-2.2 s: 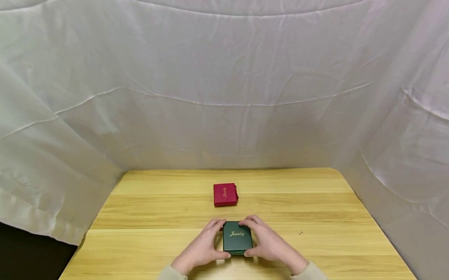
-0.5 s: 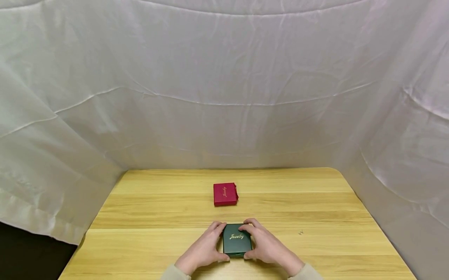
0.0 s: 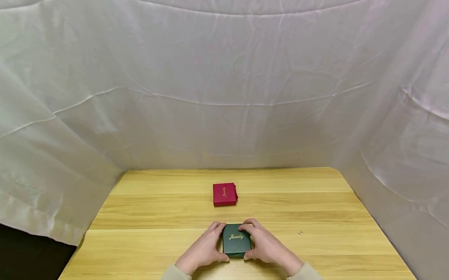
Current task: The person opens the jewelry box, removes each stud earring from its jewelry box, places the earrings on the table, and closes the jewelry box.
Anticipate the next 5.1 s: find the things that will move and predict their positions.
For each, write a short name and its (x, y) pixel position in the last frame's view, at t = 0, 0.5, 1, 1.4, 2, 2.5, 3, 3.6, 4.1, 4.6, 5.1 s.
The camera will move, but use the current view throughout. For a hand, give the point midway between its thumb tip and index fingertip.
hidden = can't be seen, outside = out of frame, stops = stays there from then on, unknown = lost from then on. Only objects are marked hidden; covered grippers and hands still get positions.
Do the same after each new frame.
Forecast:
green jewelry box: (236, 240) (236, 242) (237, 240) (237, 240) (236, 240) (240, 240) (253, 236) (272, 231) (277, 232) (281, 233) (282, 234)
left hand: (230, 239) (230, 240) (230, 239) (227, 235) (228, 237) (231, 236) (245, 233) (262, 231) (267, 231) stops
right hand: (241, 242) (242, 243) (240, 242) (244, 238) (244, 238) (247, 237) (260, 232) (277, 228) (282, 228) (285, 228) (286, 228)

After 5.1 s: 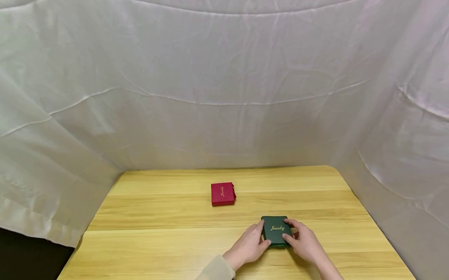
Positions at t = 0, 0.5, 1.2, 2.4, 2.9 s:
green jewelry box: (276, 232) (275, 231) (270, 224) stops
left hand: (269, 229) (264, 230) (250, 219) (212, 196) (215, 197)
right hand: (284, 227) (285, 228) (275, 213) (237, 188) (233, 187)

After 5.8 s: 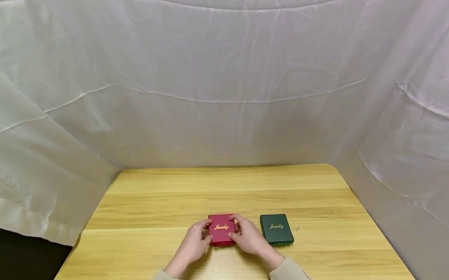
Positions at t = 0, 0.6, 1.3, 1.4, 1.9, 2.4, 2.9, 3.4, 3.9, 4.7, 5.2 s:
left hand: (214, 227) (214, 230) (214, 230) (214, 230) (218, 228) (226, 230) (222, 232) (221, 233) stops

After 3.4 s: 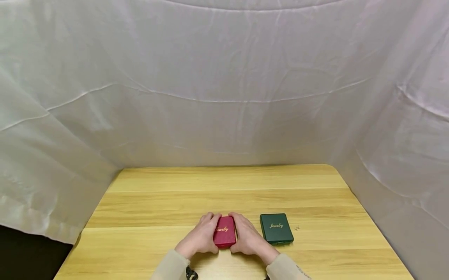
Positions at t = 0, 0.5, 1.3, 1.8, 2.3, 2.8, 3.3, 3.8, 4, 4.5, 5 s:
red jewelry box lid: (224, 230) (224, 230) (223, 229) (223, 230) (223, 229) (223, 230) (223, 229) (222, 229) (222, 229) (218, 224) (207, 211)
red jewelry box base with black lining: hidden hidden hidden hidden hidden hidden hidden hidden hidden (226, 244) (223, 235)
left hand: (221, 232) (222, 232) (220, 231) (219, 232) (220, 233) (220, 232) (220, 233) (220, 232) (220, 231) (216, 227) (205, 215)

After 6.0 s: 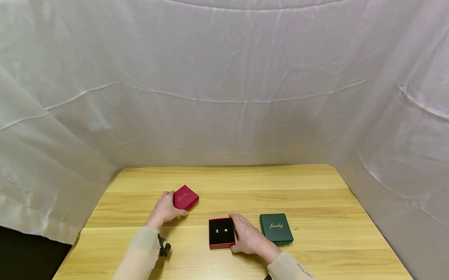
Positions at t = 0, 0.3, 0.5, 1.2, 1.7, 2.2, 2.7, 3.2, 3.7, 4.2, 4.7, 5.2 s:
left hand: (183, 202) (183, 200) (182, 199) (180, 199) (183, 200) (203, 216) (217, 228) (219, 230) stops

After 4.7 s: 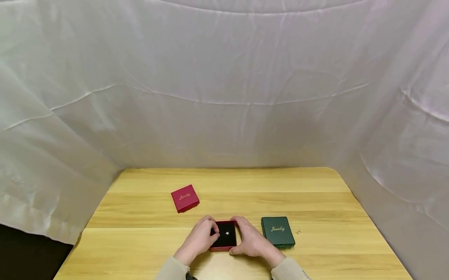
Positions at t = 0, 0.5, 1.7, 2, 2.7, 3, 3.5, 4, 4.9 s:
star stud earring: (219, 234) (219, 234) (190, 229) (176, 229) (165, 233) stops
left hand: (220, 234) (220, 235) (190, 228) (176, 229) (164, 232) (164, 232) (166, 232) (181, 224) (224, 229)

